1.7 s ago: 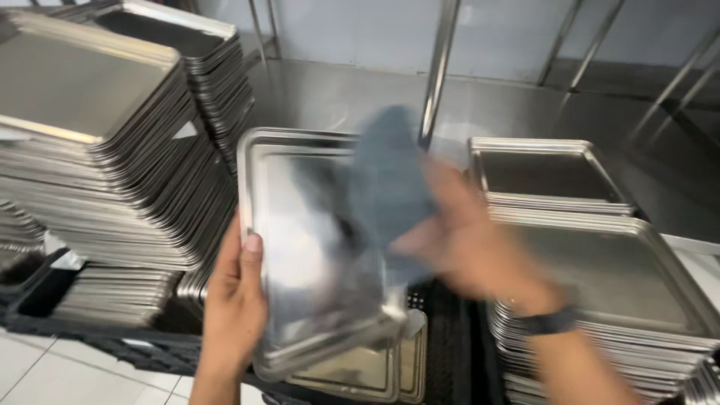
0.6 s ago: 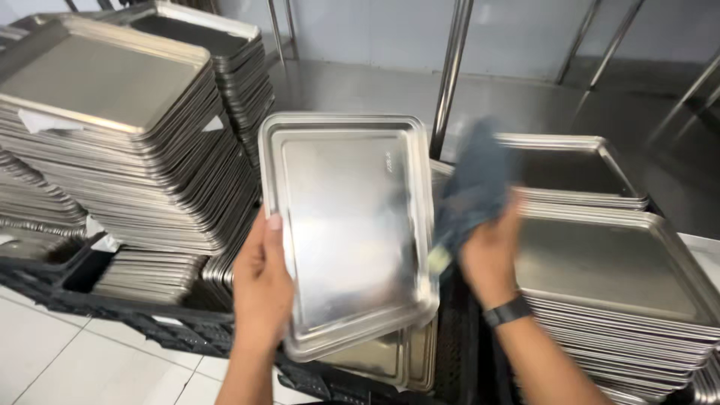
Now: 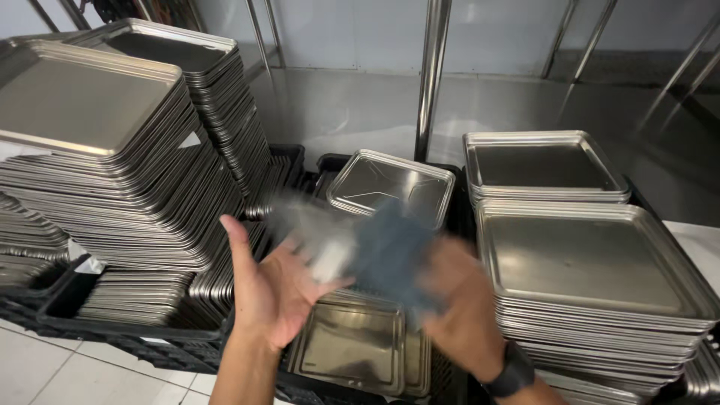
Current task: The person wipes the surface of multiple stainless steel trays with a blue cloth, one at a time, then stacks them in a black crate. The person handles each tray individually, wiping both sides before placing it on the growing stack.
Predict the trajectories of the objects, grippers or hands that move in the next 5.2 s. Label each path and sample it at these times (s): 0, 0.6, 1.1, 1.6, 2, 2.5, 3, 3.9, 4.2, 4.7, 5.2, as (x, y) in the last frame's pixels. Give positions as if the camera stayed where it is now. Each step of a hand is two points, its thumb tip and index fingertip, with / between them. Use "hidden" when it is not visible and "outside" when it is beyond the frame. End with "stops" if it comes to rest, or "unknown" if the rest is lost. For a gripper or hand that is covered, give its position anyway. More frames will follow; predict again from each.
blue cloth: (394, 256) (317, 221) (396, 240) outside (581, 260) (500, 244) (499, 248) (439, 174) (403, 185) (366, 198) (423, 238)
plain steel tray: (338, 242) (375, 226) (344, 227) (551, 204) (610, 269) (593, 251) stops
steel tray with embossed X pattern: (391, 188) (391, 188) (391, 188) (391, 188) (391, 188) (391, 188) (432, 152) (375, 228) (372, 234) (368, 272) (324, 228)
left hand: (249, 226)/(311, 218) (317, 258)/(335, 258) (270, 247)/(300, 234) (490, 259)/(496, 249) (501, 298)/(520, 286) (429, 235)/(428, 227) (415, 147)/(413, 147) (319, 242)/(358, 250) (346, 243)/(352, 274) (321, 241)/(348, 234) (281, 227)/(307, 224)
right hand: (406, 288)/(412, 258) (341, 262)/(352, 214) (401, 285)/(404, 245) (624, 276)/(651, 247) (604, 258)/(604, 244) (496, 229)/(511, 221) (501, 228)/(514, 219) (437, 196)/(458, 167) (392, 218)/(405, 184) (364, 242)/(369, 203) (421, 234)/(433, 218)

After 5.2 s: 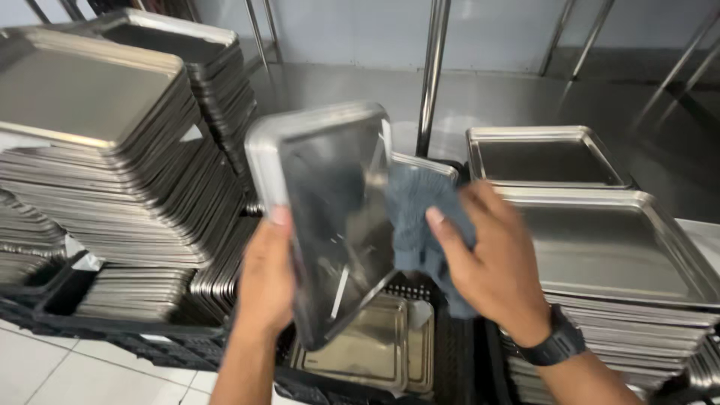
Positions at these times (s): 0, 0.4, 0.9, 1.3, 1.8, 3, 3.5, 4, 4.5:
blue cloth: (428, 231) (339, 254) (441, 221) (458, 211) (460, 231) (515, 210) (495, 226) (402, 295) (336, 257)
steel tray with embossed X pattern: (328, 219) (345, 221) (298, 199) (326, 184) (349, 165) (375, 228) (363, 200) (330, 261) (334, 241)
left hand: (283, 221)/(309, 218) (292, 208)/(318, 199) (210, 211)/(253, 184) (328, 236)/(322, 212) (254, 238)/(303, 207) (283, 225)/(297, 219) (266, 204)/(281, 206) (254, 218)/(297, 220) (269, 212)/(306, 211)
right hand: (425, 227)/(437, 211) (344, 284)/(352, 253) (452, 218)/(459, 200) (458, 205)/(483, 200) (466, 206)/(458, 210) (509, 209)/(501, 194) (483, 232)/(482, 210) (429, 299)/(424, 259) (328, 314)/(338, 248)

